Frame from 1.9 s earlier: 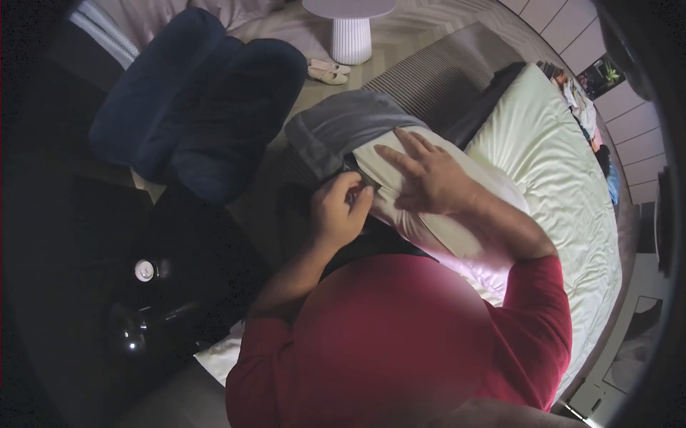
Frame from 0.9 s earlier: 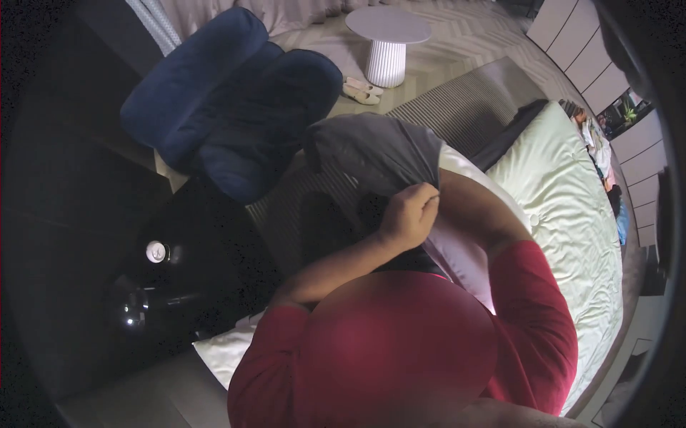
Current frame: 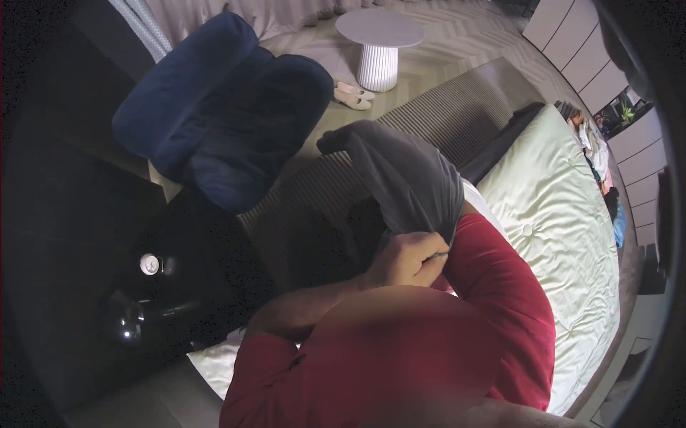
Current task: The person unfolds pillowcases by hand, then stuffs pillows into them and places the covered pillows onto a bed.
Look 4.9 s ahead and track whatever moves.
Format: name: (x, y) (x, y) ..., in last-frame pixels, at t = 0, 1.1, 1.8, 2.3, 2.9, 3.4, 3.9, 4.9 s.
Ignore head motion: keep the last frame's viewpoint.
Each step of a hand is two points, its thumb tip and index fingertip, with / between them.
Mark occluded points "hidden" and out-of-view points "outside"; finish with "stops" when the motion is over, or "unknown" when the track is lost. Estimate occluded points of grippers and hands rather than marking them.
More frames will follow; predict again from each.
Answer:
white pillow: (474, 201) (472, 219) (472, 215) (469, 212) (472, 219) (481, 229) (480, 230) (456, 261)
gray pillowcase with patterned front: (407, 180) (392, 200) (392, 202) (389, 198) (394, 198) (403, 190) (397, 190) (403, 183)
left hand: (438, 249)/(438, 259) (358, 156)/(356, 147) (363, 157)/(359, 153) (343, 151)/(334, 154) (381, 165)/(375, 170) (354, 132)/(347, 141) (334, 134)/(336, 147) (314, 140)/(304, 155)
right hand: (404, 167)/(406, 162) (377, 162)/(382, 155) (380, 195)/(384, 198) (379, 213)/(380, 212) (371, 213)/(368, 208) (404, 199)/(397, 187) (356, 191)/(352, 175) (473, 212)/(465, 174)

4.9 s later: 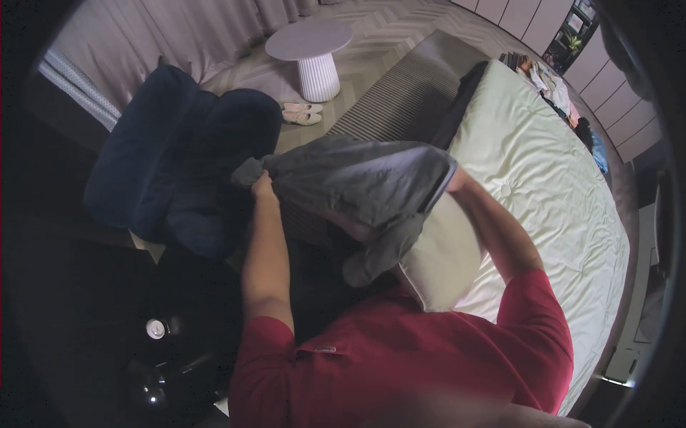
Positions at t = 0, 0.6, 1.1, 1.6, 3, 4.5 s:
white pillow: (439, 246) (441, 234) (431, 230) (328, 132) (291, 181) (383, 198)
gray pillowcase with patterned front: (364, 187) (361, 185) (365, 176) (359, 216) (454, 218) (438, 138)
left hand: (271, 170)/(267, 186) (301, 177)/(317, 179) (352, 196)/(337, 200) (247, 155)/(255, 137) (439, 299)/(444, 292) (330, 207)/(321, 176)
right hand: (440, 195)/(421, 160) (428, 165)/(426, 166) (441, 188)/(432, 180) (435, 112)/(427, 102) (266, 59)/(267, 43) (433, 176)/(441, 155)

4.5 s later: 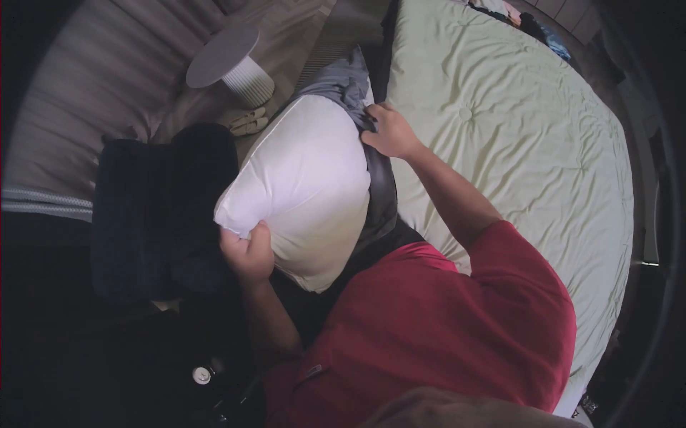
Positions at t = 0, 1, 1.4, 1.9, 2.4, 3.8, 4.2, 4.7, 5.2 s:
white pillow: (305, 187) (308, 193) (305, 195) (301, 202) (304, 206) (304, 212) (290, 223) (304, 226) (314, 180)
gray pillowcase with patterned front: (352, 96) (348, 85) (344, 87) (349, 93) (351, 95) (365, 92) (357, 104) (341, 114) (343, 116)
left hand: (258, 221)/(238, 197) (260, 220)/(245, 199) (259, 221)/(243, 202) (259, 224)/(242, 196) (264, 225)/(244, 198) (271, 229)/(256, 203) (246, 232)/(219, 191) (293, 177)/(281, 182) (359, 129)/(368, 128)
right hand: (361, 137)/(365, 111) (370, 112)/(368, 112) (368, 152)/(380, 138) (369, 142)/(369, 139) (390, 165)/(396, 166) (406, 151)/(397, 145) (373, 143)/(376, 153) (353, 171)/(346, 167) (347, 203)/(351, 197)

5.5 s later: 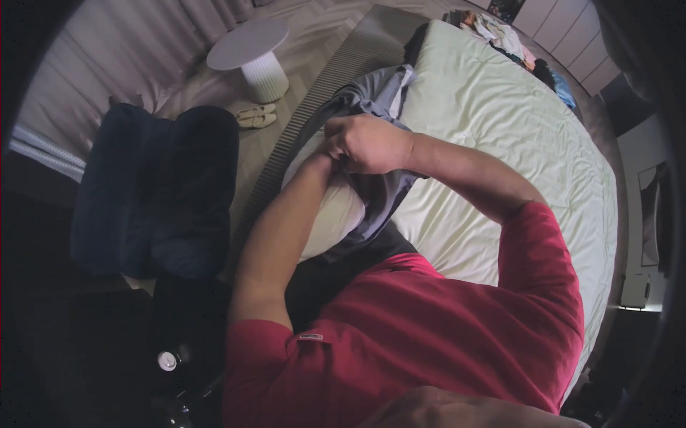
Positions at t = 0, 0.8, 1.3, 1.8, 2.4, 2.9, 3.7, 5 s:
white pillow: (332, 203) (335, 176) (315, 168) (216, 100) (199, 109) (192, 110) (242, 177) (293, 214)
gray pillowcase with patterned front: (381, 107) (391, 172) (378, 163) (320, 137) (303, 152) (273, 177) (337, 211) (353, 256)
left hand: (358, 112)/(368, 114) (300, 209)/(298, 198) (352, 231)/(341, 209) (251, 170)/(250, 151) (242, 177)/(237, 168) (180, 176)/(183, 173) (281, 245)/(270, 257) (298, 264)/(299, 219)
right hand: (348, 163)/(346, 156) (376, 141)/(368, 140) (363, 119)/(353, 120) (341, 38)/(338, 47) (318, 53)/(334, 68) (318, 63)/(333, 76) (367, 148)/(351, 147) (243, 249)/(212, 251)

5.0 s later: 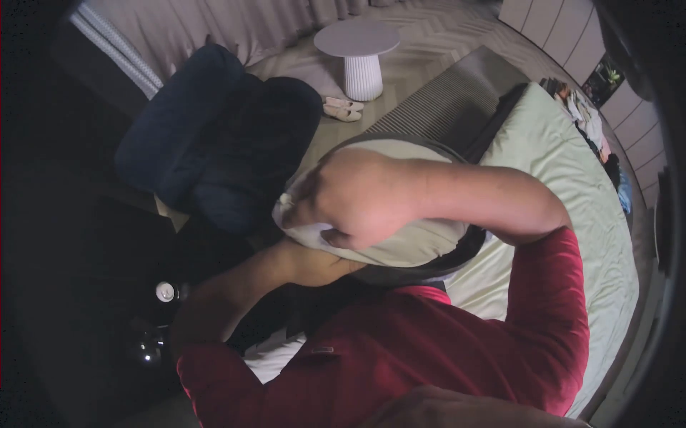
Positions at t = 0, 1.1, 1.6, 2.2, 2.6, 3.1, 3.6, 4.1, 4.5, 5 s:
white pillow: (386, 219) (400, 262) (410, 228) (388, 222) (386, 246) (381, 218) (375, 189) (365, 185) hidden hidden
gray pillowcase with patterned front: (413, 274) (364, 252) (381, 254) (377, 263) (390, 198) (386, 231) (379, 224) (377, 224) (373, 224) (381, 221)
left hand: (364, 262)/(381, 224) (352, 238)/(350, 235) (368, 236)/(373, 228) (335, 249)/(332, 241) (350, 273)/(337, 266) (376, 251)/(375, 237) (354, 208)/(349, 215) (342, 203)/(339, 200) (338, 198)/(333, 201) (339, 218)/(322, 224)
right hand: (330, 229)/(298, 218) (320, 240)/(320, 234) (364, 222)/(360, 221) (426, 278)/(432, 253) (421, 283)/(428, 266) (399, 247)/(388, 227) (410, 217)/(394, 193) (393, 201)/(395, 184) (385, 183)/(393, 178) (407, 214)/(420, 209)

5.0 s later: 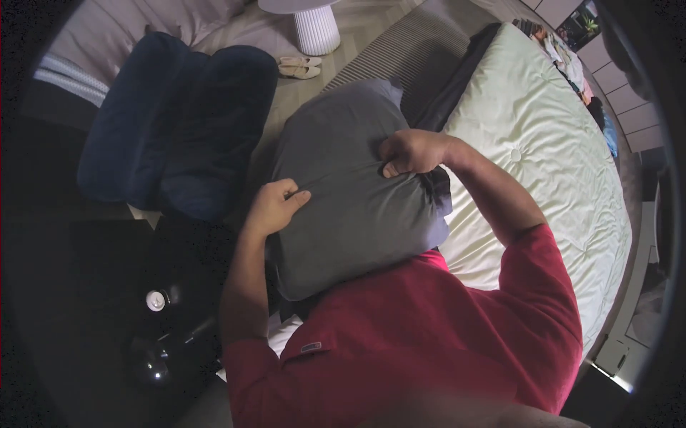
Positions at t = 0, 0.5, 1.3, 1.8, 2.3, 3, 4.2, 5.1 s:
gray pillowcase with patterned front: (354, 187) (347, 184) (345, 187) (350, 188) (355, 190) (378, 194) (285, 164) (305, 192)
left hand: (305, 191)/(286, 202) (278, 211)/(280, 191) (259, 217)/(260, 208) (278, 224)/(275, 213) (340, 211)/(337, 193) (357, 236)/(327, 183) (219, 222)/(187, 246) (145, 244)/(160, 254)
right hand: (383, 176)/(398, 167) (394, 167)/(404, 164) (415, 150)/(409, 142) (428, 165)/(422, 160) (425, 172)/(422, 159) (469, 209)/(455, 204) (367, 106)/(373, 59) (344, 0)/(360, 3)

